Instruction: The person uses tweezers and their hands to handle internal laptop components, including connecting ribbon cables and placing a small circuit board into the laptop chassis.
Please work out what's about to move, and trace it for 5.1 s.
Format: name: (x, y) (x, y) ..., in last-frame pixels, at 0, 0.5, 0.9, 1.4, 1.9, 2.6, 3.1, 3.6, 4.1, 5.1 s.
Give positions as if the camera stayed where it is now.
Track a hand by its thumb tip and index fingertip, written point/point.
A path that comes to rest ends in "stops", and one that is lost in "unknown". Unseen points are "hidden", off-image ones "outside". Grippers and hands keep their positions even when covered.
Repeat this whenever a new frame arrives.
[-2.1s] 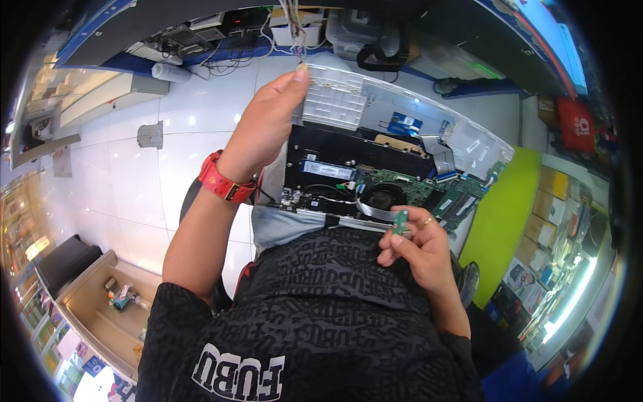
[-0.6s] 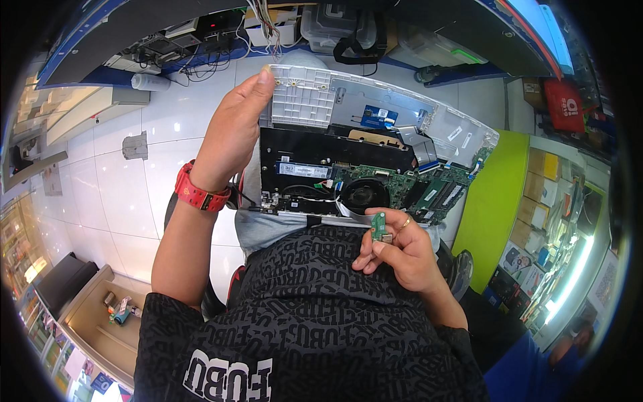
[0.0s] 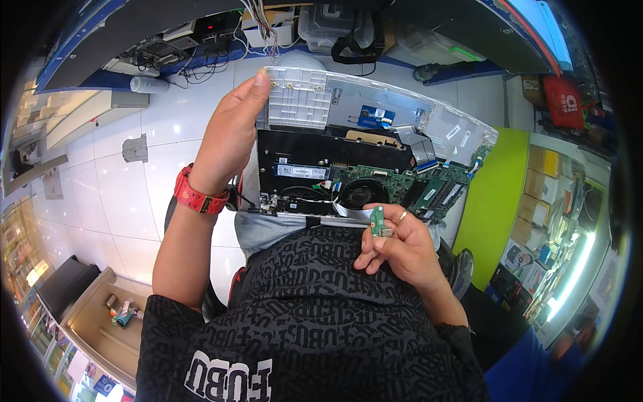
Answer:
small green circuit board with ribbon cable: (379, 222) (383, 219) (384, 218) (378, 223) (377, 221) (375, 220) (371, 213) (358, 207) (357, 202) (353, 198)
left hand: (262, 70)/(294, 81) (262, 65)/(295, 96) (261, 64)/(280, 110) (264, 66)/(291, 105) (264, 66)/(299, 94) (266, 68)/(302, 89) (311, 132)/(270, 83) (361, 223)/(363, 195) (356, 213)/(366, 194) (347, 211)/(359, 191)
right hand: (375, 240)/(363, 207) (379, 235)/(369, 204) (380, 234)/(371, 203) (373, 239)/(366, 205) (371, 238)/(364, 202) (370, 235)/(363, 201) (368, 228)/(365, 197) (362, 224)/(363, 203) (372, 209)/(371, 194) outside

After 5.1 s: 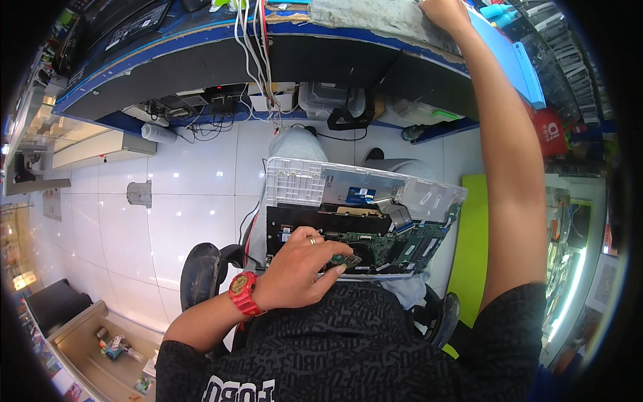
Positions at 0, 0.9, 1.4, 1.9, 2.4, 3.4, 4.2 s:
metal tweezers: hidden (378, 259) (364, 265) (361, 267) (362, 267) (367, 271) (365, 275)
left hand: (340, 270)/(349, 254) (333, 268)/(346, 253) (334, 258)/(348, 249) (335, 260)/(350, 251) (333, 255)/(346, 244) (332, 250)/(345, 240) (331, 248)/(343, 242)
right hand: (431, 2)/(431, 0) (407, 252)/(394, 242) (386, 268)/(374, 254) (377, 268)/(367, 256) (384, 275)/(365, 260) (373, 290)/(352, 269) (371, 291)/(351, 267)

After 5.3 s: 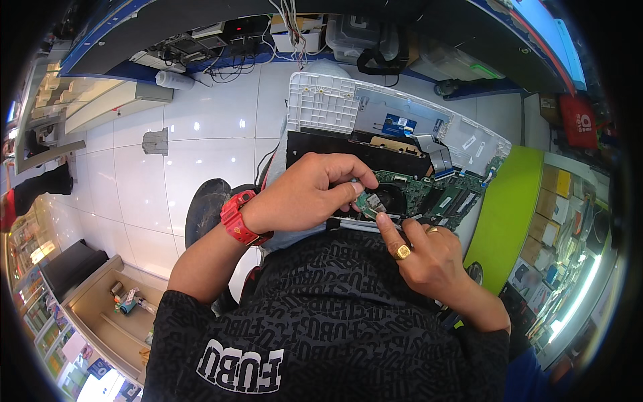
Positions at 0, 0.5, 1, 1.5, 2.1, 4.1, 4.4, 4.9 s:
small green circuit board with ribbon cable: (369, 203) (367, 204) (364, 214) (362, 215) stops
right hand: (400, 244)/(379, 214) (405, 244)/(380, 216) (409, 233)/(394, 210) (400, 227)/(387, 208) (399, 228)/(385, 209) (396, 230)/(379, 213) stops

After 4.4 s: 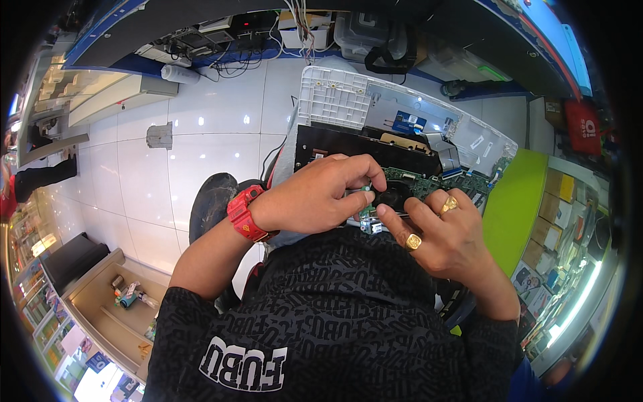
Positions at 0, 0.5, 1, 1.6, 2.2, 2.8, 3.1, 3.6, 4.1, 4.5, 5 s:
small green circuit board with ribbon cable: (369, 217) (369, 217) (369, 218) (369, 218) (370, 217) (369, 217) (369, 218) (369, 219) (368, 220) (364, 223) (345, 210)
metal tweezers: (400, 216) (399, 215) (399, 215) (399, 215) (400, 216) (399, 215) (400, 217) (400, 217) (399, 219) (395, 224) (366, 227)
left hand: (369, 196)/(373, 187) (369, 197)/(373, 189) (370, 197)/(372, 191) (369, 197)/(373, 190) (371, 197)/(374, 190) (370, 198)/(374, 190) (370, 198)/(375, 190) (369, 199)/(375, 192) (370, 200)/(374, 192) (364, 203)/(370, 199) (339, 207)/(337, 181)
right hand: (403, 228)/(386, 210) (403, 227)/(386, 210) (404, 227)/(388, 211) (402, 227)/(387, 213) (404, 230)/(389, 212) (404, 228)/(389, 211) (402, 226)/(387, 211) (400, 228)/(387, 213) (403, 231)/(385, 216) (401, 232)/(400, 213) (352, 234)/(349, 234)

